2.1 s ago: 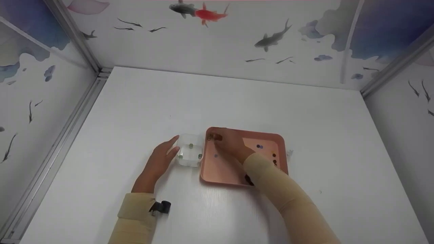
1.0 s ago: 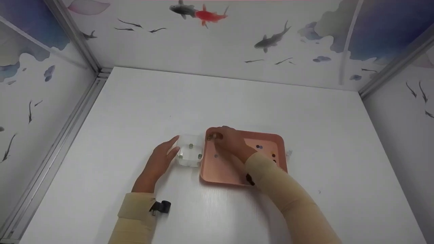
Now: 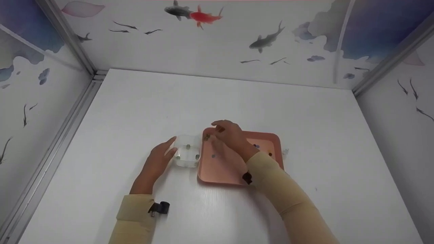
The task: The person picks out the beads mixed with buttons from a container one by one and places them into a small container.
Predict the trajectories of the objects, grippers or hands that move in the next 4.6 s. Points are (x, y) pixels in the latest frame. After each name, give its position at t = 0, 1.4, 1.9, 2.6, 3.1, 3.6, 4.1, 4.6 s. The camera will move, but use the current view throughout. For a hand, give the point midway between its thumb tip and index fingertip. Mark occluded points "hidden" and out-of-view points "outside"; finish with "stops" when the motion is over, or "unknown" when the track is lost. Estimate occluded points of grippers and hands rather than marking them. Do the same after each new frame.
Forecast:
green bead: (212, 131) (208, 130) (205, 133) (199, 135) (197, 137) (194, 140) (192, 143) (190, 146)
right hand: (214, 130) (211, 127) (209, 130) (202, 133) (199, 135) (196, 139) (193, 142) (192, 145)

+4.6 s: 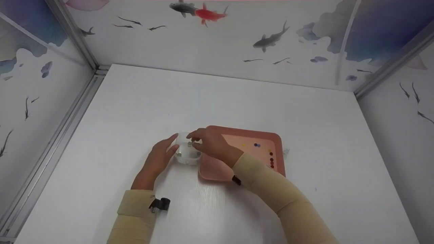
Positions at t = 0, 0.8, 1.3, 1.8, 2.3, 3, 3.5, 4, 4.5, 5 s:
right hand: (193, 142) (195, 143) (197, 138) (204, 134) (210, 135) (214, 138) (214, 135) (214, 135) (215, 132) (213, 134)

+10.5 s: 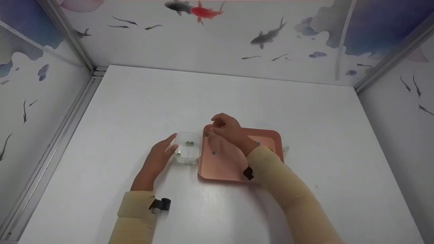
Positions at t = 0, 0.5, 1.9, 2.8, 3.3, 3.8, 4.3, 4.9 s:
green bead: (210, 129) (207, 127) (196, 131) (190, 137) (189, 141) (188, 143) (187, 143) (191, 144)
right hand: (214, 126) (213, 124) (201, 130) (193, 134) (191, 138) (191, 140) stops

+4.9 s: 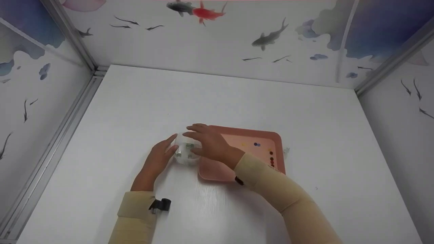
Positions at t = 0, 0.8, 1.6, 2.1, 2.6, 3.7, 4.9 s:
right hand: (191, 143) (197, 137) (207, 132) (211, 129) (212, 129) (212, 131) (209, 136)

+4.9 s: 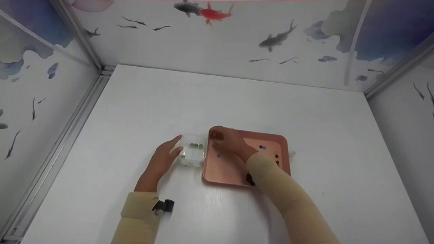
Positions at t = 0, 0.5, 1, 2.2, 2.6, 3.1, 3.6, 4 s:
right hand: (213, 137) (213, 138) (211, 139) (212, 139) (213, 138) (217, 134) (220, 130) (220, 127)

